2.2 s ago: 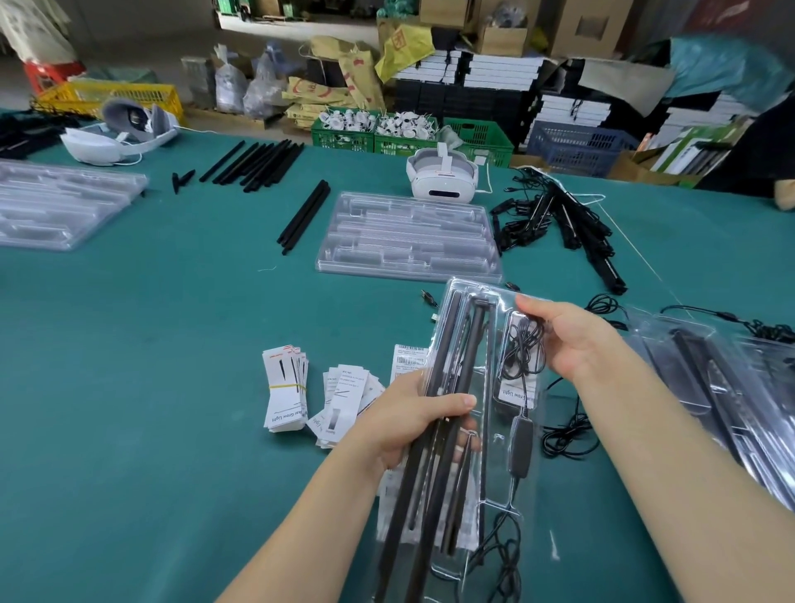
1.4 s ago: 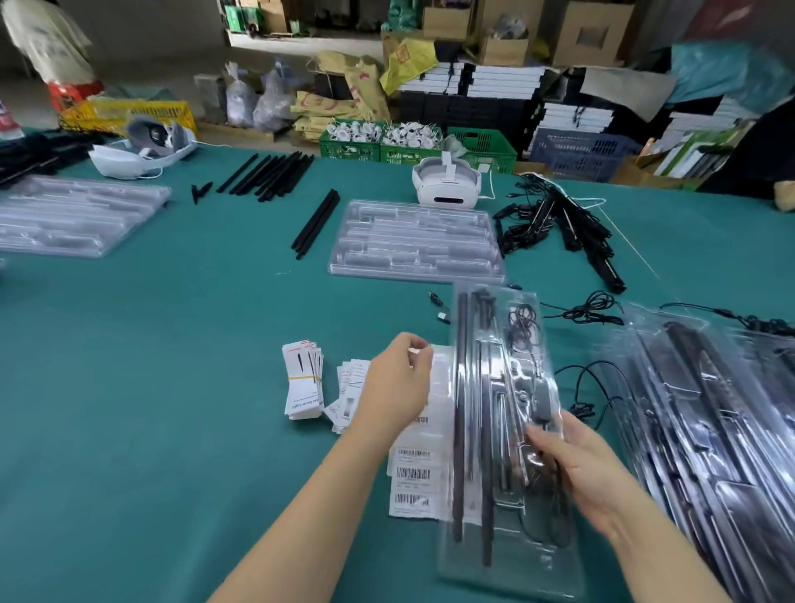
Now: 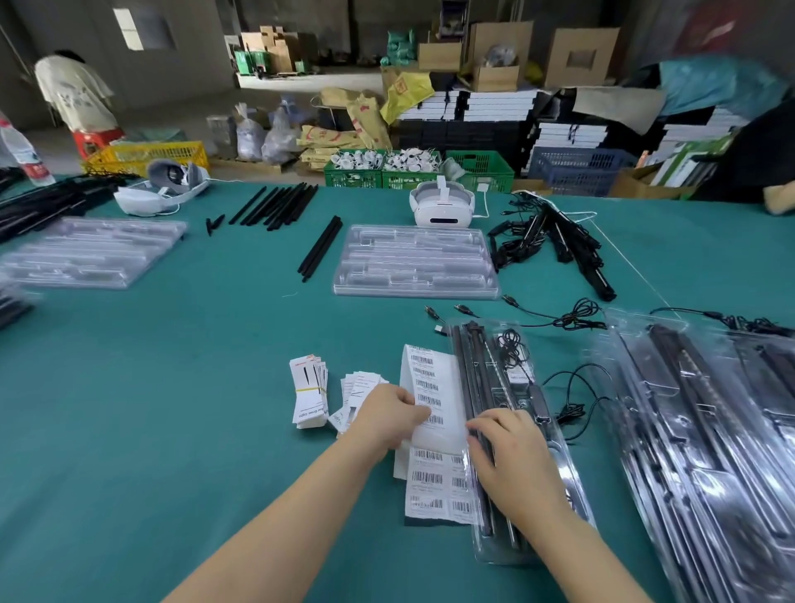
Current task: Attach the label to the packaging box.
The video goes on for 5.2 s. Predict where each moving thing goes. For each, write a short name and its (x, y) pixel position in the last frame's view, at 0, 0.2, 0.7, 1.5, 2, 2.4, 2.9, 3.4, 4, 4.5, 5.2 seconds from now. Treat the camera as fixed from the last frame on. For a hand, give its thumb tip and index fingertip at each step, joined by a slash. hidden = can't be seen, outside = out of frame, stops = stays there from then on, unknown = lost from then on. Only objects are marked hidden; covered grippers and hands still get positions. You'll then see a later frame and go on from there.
white barcode label sheet: (435, 429) (422, 427) (415, 424) (414, 441) (411, 452) stops
small barcode sticker: (421, 361) (402, 354) (430, 332) (423, 343) (427, 326) (512, 369) (527, 412) (563, 479) (558, 488) (556, 482) (132, 468)
left hand: (425, 411)/(418, 416) (402, 403)/(396, 410) (398, 409)/(392, 400) (422, 332)/(424, 335) (419, 315)/(420, 315) (498, 361)/(495, 362) (521, 394)/(519, 391) (558, 466)/(553, 463) (557, 475)/(551, 467) (572, 498)/(548, 436) (562, 450)/(544, 432)
right hand: (470, 436)/(466, 425) (474, 426)/(468, 419) (448, 353)/(447, 334) (433, 341)/(429, 343) (483, 322)/(467, 335) (511, 386)/(506, 398) (550, 440)/(533, 430) (550, 510)/(572, 464) (545, 510)/(565, 468) (544, 514)/(564, 474) (569, 477)/(586, 457)

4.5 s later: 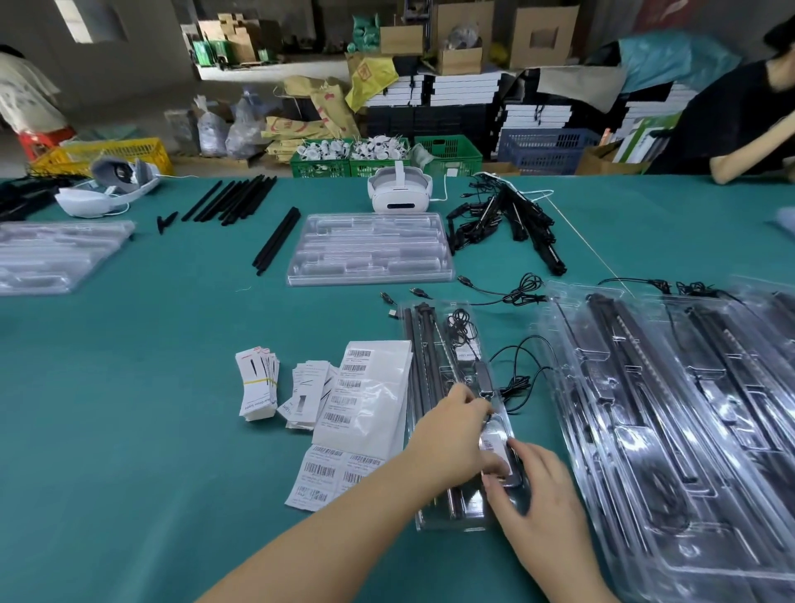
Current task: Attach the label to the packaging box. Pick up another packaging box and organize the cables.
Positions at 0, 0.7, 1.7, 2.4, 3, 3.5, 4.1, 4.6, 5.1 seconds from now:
clear blister pack with black lamp parts: (458, 410) (458, 410) (426, 380) (244, 354) (144, 413) (130, 410) (121, 413) stops
small barcode sticker: (496, 450) (74, 470) stops
clear blister pack with black lamp parts: (643, 413) (643, 413) (643, 413) (643, 413) (627, 408) (621, 418) (536, 410) (455, 449) (477, 454)
bundled black USB cable: (523, 291) (523, 291) (523, 291) (523, 291) (523, 291) (507, 293) (433, 300) (407, 299) (430, 321)
left hand: (511, 464)/(491, 408) (502, 420)/(487, 404) (377, 362)/(398, 360) (192, 342)/(205, 352) (113, 394)/(100, 387) (177, 391)/(169, 367) (427, 349)/(438, 363) (416, 373)/(424, 381) (437, 386)/(409, 396)
right hand: (485, 482)/(505, 442) (507, 445)/(526, 425) (441, 388)/(449, 385) (453, 398)/(445, 390) (568, 361)/(621, 331) (547, 386)/(581, 337) (476, 389)/(471, 328) (420, 375)/(433, 346) (409, 330)/(432, 312)

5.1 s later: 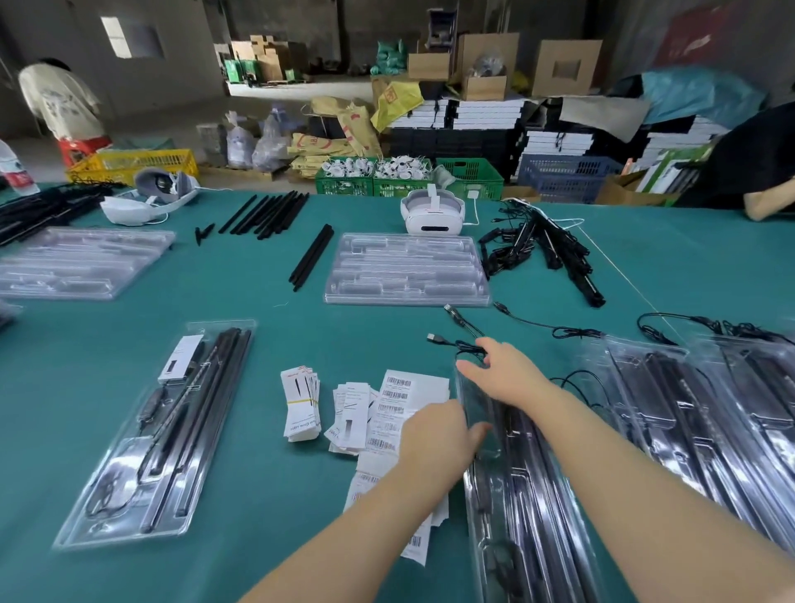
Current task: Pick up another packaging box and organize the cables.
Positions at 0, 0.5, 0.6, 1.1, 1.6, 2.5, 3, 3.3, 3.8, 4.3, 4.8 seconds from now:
clear blister pack with black lamp parts: (524, 491) (516, 490) (514, 488) (505, 485) stops
bundled black USB cable: (470, 348) (464, 345) (463, 345) (445, 345) (421, 357) (430, 358) (438, 366) (444, 367) (444, 368) (440, 374) (454, 363)
left hand: (485, 418)/(456, 427) (481, 426)/(448, 434) (481, 425)/(447, 434) (415, 361)/(420, 365) (389, 313)/(385, 316) (388, 338)/(387, 333) (421, 366)/(421, 368) (437, 374)/(437, 374) (432, 365)/(436, 372) (413, 368)/(424, 365) (442, 375)/(452, 362)
right hand: (456, 358)/(476, 340) (432, 361)/(441, 349) (430, 359)/(437, 355) (441, 359)/(443, 335) (433, 370)/(429, 352) (424, 358)/(422, 354) (457, 360)/(448, 346) (453, 366)/(435, 344) (454, 362)/(439, 356) (454, 366)/(444, 359) (456, 361)/(457, 350)

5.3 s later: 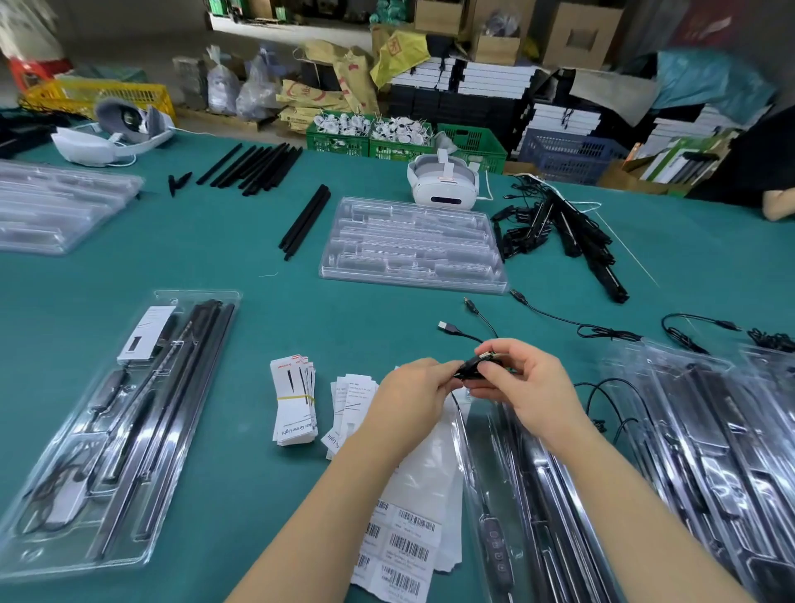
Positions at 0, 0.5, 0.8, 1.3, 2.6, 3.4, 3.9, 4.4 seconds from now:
clear blister pack with black lamp parts: (528, 507) (528, 507) (528, 507) (528, 507) (534, 519) (555, 519) (547, 523) (547, 526)
bundled black USB cable: (475, 367) (466, 365) (456, 359) (442, 358) (449, 398) (452, 395) (463, 403) (492, 434)
left hand: (457, 376)/(469, 365) (444, 376)/(457, 377) (441, 376)/(455, 378) (437, 376)/(446, 384) (447, 417)/(444, 428) (454, 418)/(446, 429) (465, 422)/(455, 438) (483, 457)/(458, 443)
right hand: (481, 367)/(473, 355) (462, 384)/(481, 342) (449, 430)/(469, 373) (459, 420)/(475, 373) (454, 428)/(473, 359) (469, 420)/(466, 367) (479, 429)/(468, 400) (503, 426)/(487, 395)

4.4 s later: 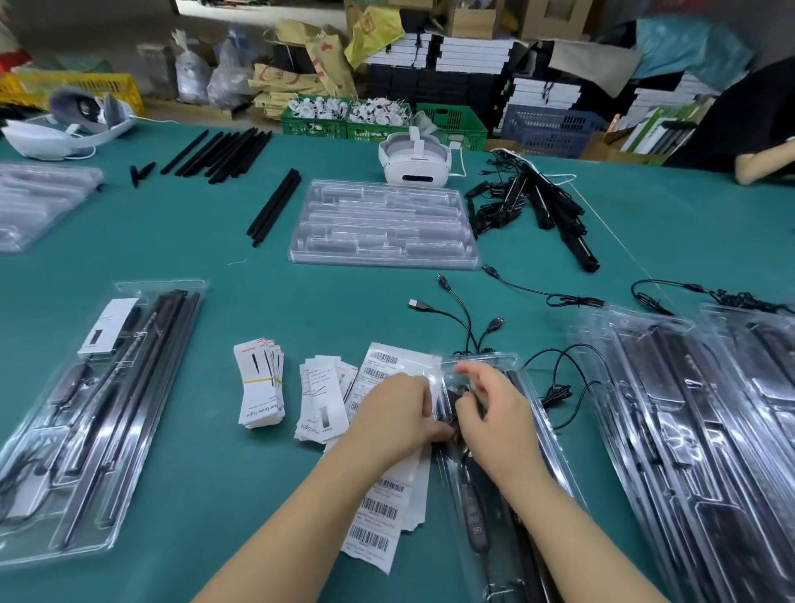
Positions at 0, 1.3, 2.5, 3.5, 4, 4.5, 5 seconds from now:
bundled black USB cable: (457, 404) (465, 416) (468, 424) stops
left hand: (450, 427)/(426, 415) (445, 416)/(443, 404) (428, 399)/(436, 415) (441, 405)/(420, 402) (449, 418)/(434, 401) (456, 415)/(433, 413) (444, 404)/(431, 425)
right hand: (468, 396)/(452, 367) (448, 430)/(461, 383) (454, 431)/(462, 386) (445, 435)/(456, 386) (441, 460)/(456, 384) (442, 455)/(449, 383) (439, 445)/(442, 385)

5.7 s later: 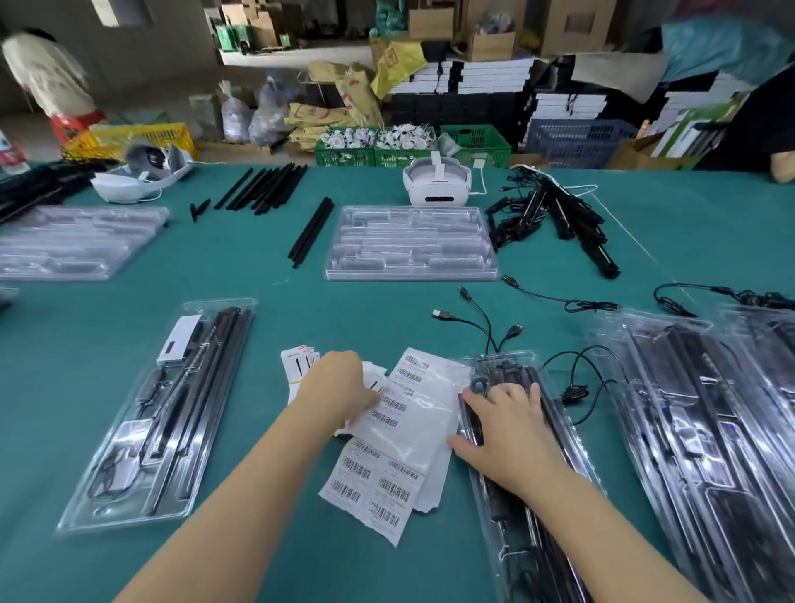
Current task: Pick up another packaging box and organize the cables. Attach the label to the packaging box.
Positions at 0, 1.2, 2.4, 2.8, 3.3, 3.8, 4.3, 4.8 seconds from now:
small white product card: (370, 379) (444, 405) (474, 407) (477, 410) stops
left hand: (373, 390)/(350, 383) (433, 395)/(435, 384) (450, 400)/(457, 404) (465, 397)/(468, 402) (469, 401)/(472, 400) (468, 402)/(470, 392) (474, 402)/(472, 400) (467, 402)/(470, 398)
right hand: (448, 429)/(461, 383) (470, 419)/(475, 385) (468, 422)/(475, 385) (464, 422)/(476, 384) (463, 423)/(475, 383) (463, 422)/(479, 387) (461, 423)/(480, 405) (463, 423)/(481, 406)

